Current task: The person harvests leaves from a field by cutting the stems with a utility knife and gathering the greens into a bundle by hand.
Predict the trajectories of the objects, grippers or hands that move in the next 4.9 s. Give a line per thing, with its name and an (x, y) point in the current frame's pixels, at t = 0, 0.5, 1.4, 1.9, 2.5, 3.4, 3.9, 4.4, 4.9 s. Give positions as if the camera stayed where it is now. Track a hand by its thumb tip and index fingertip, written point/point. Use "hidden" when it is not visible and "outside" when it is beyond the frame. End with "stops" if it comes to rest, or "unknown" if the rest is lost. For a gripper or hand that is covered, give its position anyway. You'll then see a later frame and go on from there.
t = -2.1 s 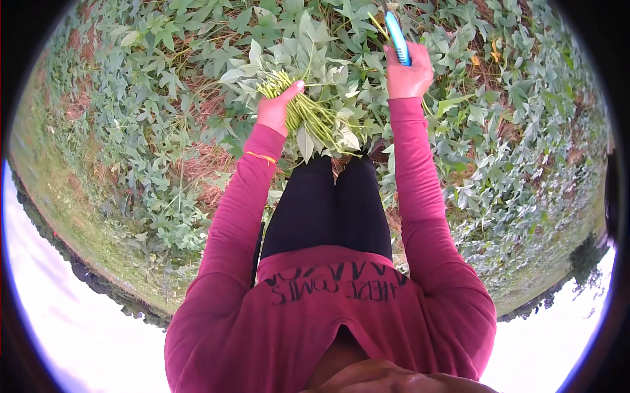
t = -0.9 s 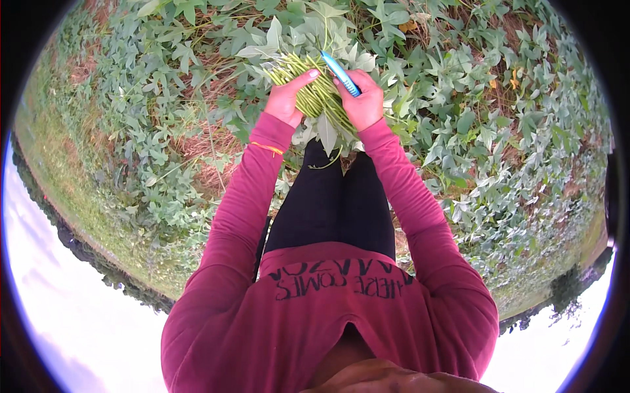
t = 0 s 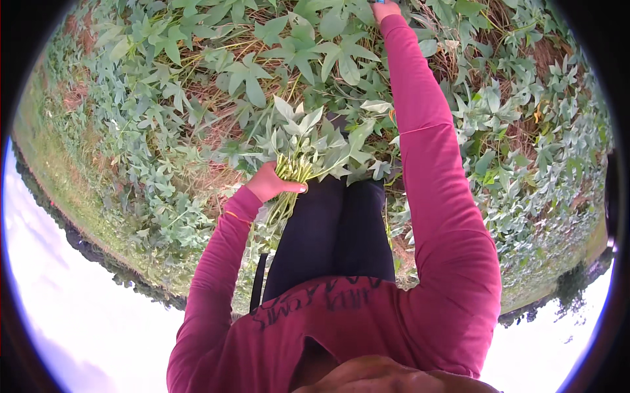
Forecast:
blue utility knife: (380, 2) (331, 167) (377, 113) (404, 144) (497, 211) (349, 168) (172, 84) (244, 216) (316, 50)
bundle of leafy green stems: (298, 165) (301, 141) (300, 169) (331, 223) (302, 249) (340, 204) (294, 201) (282, 156) (292, 181)
left hand: (299, 192)/(295, 175) (313, 131)/(297, 136) (317, 193)/(299, 179) (350, 251)/(348, 237) (310, 244)/(298, 232) (341, 205)/(336, 186) (283, 192)/(291, 184) (280, 148)/(289, 151) (290, 168)/(290, 168)
right hand: (369, 9)/(369, 6) (337, 177)/(332, 160) (362, 128)/(366, 130) (383, 153)/(378, 154) (437, 220)/(454, 202) (344, 174)/(335, 168) (179, 87)/(167, 83) (265, 206)/(242, 201) (328, 67)/(338, 64)

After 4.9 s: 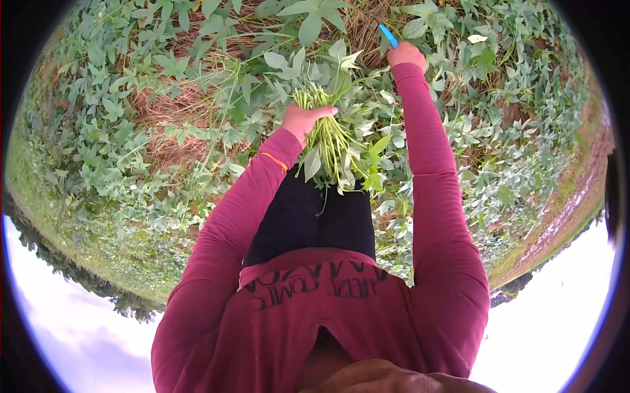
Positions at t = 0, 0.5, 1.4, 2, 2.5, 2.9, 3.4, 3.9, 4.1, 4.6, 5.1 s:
blue utility knife: (388, 35) (469, 43) outside outside outside outside (332, 64) (244, 4) outside outside (285, 14)
bundle of leafy green stems: (325, 123) (349, 144) (309, 81) (312, 39) (294, 54) (323, 91) (320, 77) (266, 77) (269, 96) (269, 72) (260, 89)
left hand: (333, 109)/(327, 110) (336, 112)/(338, 112) (297, 52)/(302, 57) (305, 6)/(309, 9) (300, 33)/(300, 34) (332, 75)/(322, 65) (311, 48)/(320, 44) (259, 60)/(260, 56) (260, 78)/(257, 72) (259, 60)/(263, 60) (255, 76)/(252, 72)
right hand: (389, 52)/(395, 54) (440, 65)/(446, 57) outside outside outside (346, 6)/(346, 4) (347, 66)/(326, 41) (271, 1)/outside outside outside unknown

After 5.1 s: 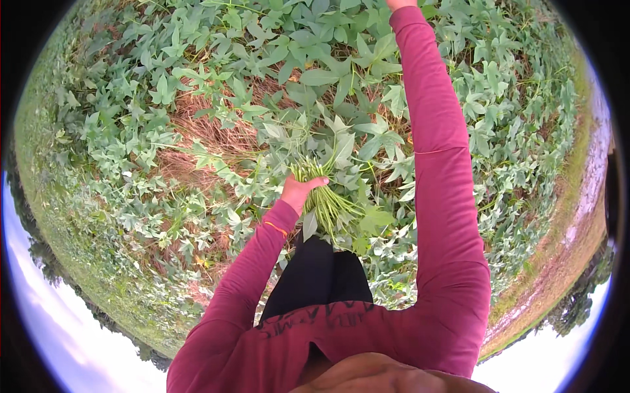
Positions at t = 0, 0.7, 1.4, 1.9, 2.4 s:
blue utility knife: (366, 141) (355, 167) (402, 119) (482, 258) (294, 368)
bundle of leafy green stems: (322, 189) (345, 157) (335, 191) (333, 286) (279, 365)
left hand: (326, 180)/(319, 170) (360, 146)/(337, 137) (349, 199)/(332, 182) (339, 288)/(331, 269) (283, 377)/(276, 367)
right hand: outside (368, 167)/(369, 157) (390, 128)/(390, 134) (448, 268)/(455, 256) (294, 366)/(283, 361)

